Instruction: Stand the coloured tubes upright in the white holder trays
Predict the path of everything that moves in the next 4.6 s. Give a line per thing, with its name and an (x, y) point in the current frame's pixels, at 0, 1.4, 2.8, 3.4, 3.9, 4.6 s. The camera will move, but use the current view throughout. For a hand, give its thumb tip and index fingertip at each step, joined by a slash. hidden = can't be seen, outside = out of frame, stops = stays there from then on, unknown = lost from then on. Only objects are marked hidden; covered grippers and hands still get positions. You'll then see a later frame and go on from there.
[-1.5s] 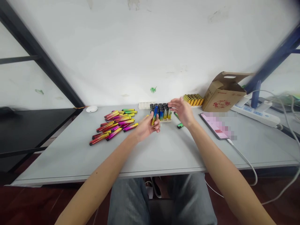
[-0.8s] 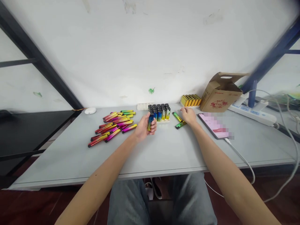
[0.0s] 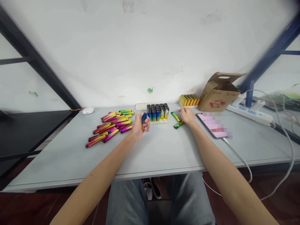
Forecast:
blue and gold lighter tube: (144, 121) (153, 120) (163, 115) stops
green and gold lighter tube: (176, 116) hidden hidden hidden (175, 115) (182, 105)
left hand: (144, 113)/(145, 122) (160, 120)/(158, 118) (139, 115)/(140, 118) (144, 123)/(146, 122) stops
right hand: (182, 109)/(178, 112) (160, 115)/(158, 115) (165, 114)/(165, 110) (169, 111)/(167, 108) (173, 117)/(176, 116) (185, 97)/(179, 107)

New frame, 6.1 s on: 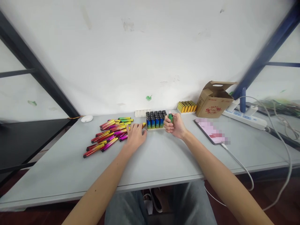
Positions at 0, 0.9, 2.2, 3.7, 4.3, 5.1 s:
green and gold lighter tube: (171, 120) (174, 117) (165, 122) (174, 110) stops
left hand: (144, 130)/(144, 127) (144, 131)/(144, 127) (145, 131)/(145, 126) (148, 133)/(149, 127) (148, 132)/(149, 129) (149, 128)/(150, 130)
right hand: (170, 115)/(171, 120) (174, 109)/(172, 115) (168, 119)/(168, 116) (166, 128)/(168, 127) (167, 127)/(169, 126) (166, 125)/(169, 123)

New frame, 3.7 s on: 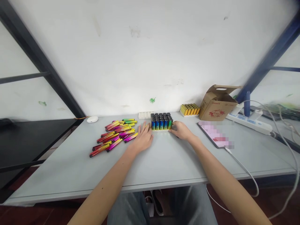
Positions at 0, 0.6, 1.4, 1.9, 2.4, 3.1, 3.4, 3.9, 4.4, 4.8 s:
white tray of blue tubes: (161, 122) (162, 122) (163, 121) (167, 117) (168, 116) (168, 115) (168, 113) stops
left hand: (152, 135)/(152, 129) (152, 134)/(153, 130) (153, 130)/(153, 131) (157, 125)/(157, 127) (164, 134)/(162, 126) (166, 132)/(162, 126) (169, 130)/(162, 122) (158, 125)/(153, 119) (152, 125)/(148, 118) (150, 128)/(152, 124)
right hand: (169, 130)/(171, 129) (170, 129)/(172, 129) (169, 128)/(172, 125) (176, 123)/(175, 123) (168, 129)/(172, 124) (169, 129)/(173, 122) (171, 125)/(173, 120) (172, 123)/(174, 119) (172, 124)/(173, 122) (172, 125)/(173, 122)

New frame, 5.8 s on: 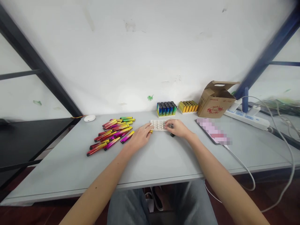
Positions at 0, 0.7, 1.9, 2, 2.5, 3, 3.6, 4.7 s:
green and gold lighter tube: (172, 134) hidden (173, 125) (173, 122) (173, 118) (174, 117) (173, 119) (169, 120)
left hand: (148, 133)/(154, 127) (145, 128)/(146, 130) (153, 133)/(153, 128) stops
right hand: (166, 128)/(164, 129) (163, 132)/(159, 130) (172, 127)/(172, 125) (171, 124)/(171, 123) (173, 110)/(169, 119) (175, 108)/(174, 117) (172, 114)/(174, 121) (171, 112)/(171, 121)

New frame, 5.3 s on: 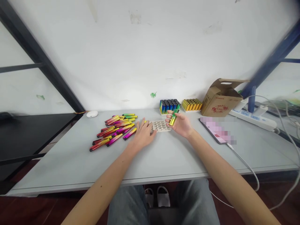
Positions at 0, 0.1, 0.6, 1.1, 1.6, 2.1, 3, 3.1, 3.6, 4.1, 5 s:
green and gold lighter tube: (173, 118) (173, 117) (168, 116) (162, 122) (159, 122) (154, 119) stops
white slotted holder tray: (161, 126) (163, 128) (169, 131) (168, 131) (168, 131) (168, 131) (162, 128) stops
red and gold lighter tube: (144, 122) (144, 122) (144, 122) (144, 122) (144, 122) (144, 122) (143, 122) (142, 119) (154, 119) (170, 117) (172, 117)
left hand: (155, 130)/(153, 126) (157, 132)/(156, 126) (162, 138)/(158, 127) (164, 138)/(158, 128) (164, 138)/(159, 127) (155, 131)/(147, 126) (143, 124)/(143, 129) (142, 121)/(142, 124) (153, 121)/(153, 119) (160, 126)/(158, 121) (155, 124)/(157, 124)
right hand: (174, 114)/(169, 112) (174, 112)/(168, 112) (168, 115)/(165, 114) (163, 121)/(161, 119) (161, 123)/(159, 116) (170, 139)/(167, 126) (163, 132)/(161, 121) (163, 128)/(162, 117) (163, 125)/(162, 113) (168, 120)/(166, 119) (171, 115)/(168, 115)

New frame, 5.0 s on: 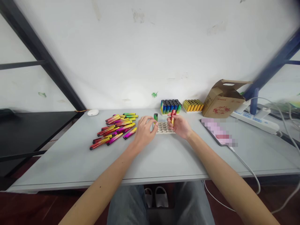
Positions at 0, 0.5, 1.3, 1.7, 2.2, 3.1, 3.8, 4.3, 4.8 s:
red and gold lighter tube: (173, 117) (178, 117) (176, 118) (174, 119) (174, 117) (165, 121) (162, 119) stops
left hand: (156, 123)/(157, 124) (157, 124)/(157, 125) (157, 124)/(158, 125) (157, 124)/(158, 126) (158, 127)/(159, 129) (166, 142)/(168, 141) (143, 120)/(143, 121) (127, 122)/(128, 124) (127, 125)/(127, 125)
right hand: (172, 115)/(169, 115) (180, 109)/(179, 120) (176, 113)/(177, 120) (174, 114)/(175, 121) (176, 110)/(173, 113) (164, 120)/(162, 120) (165, 139)/(164, 124) (162, 135)/(163, 122) (162, 134)/(163, 122)

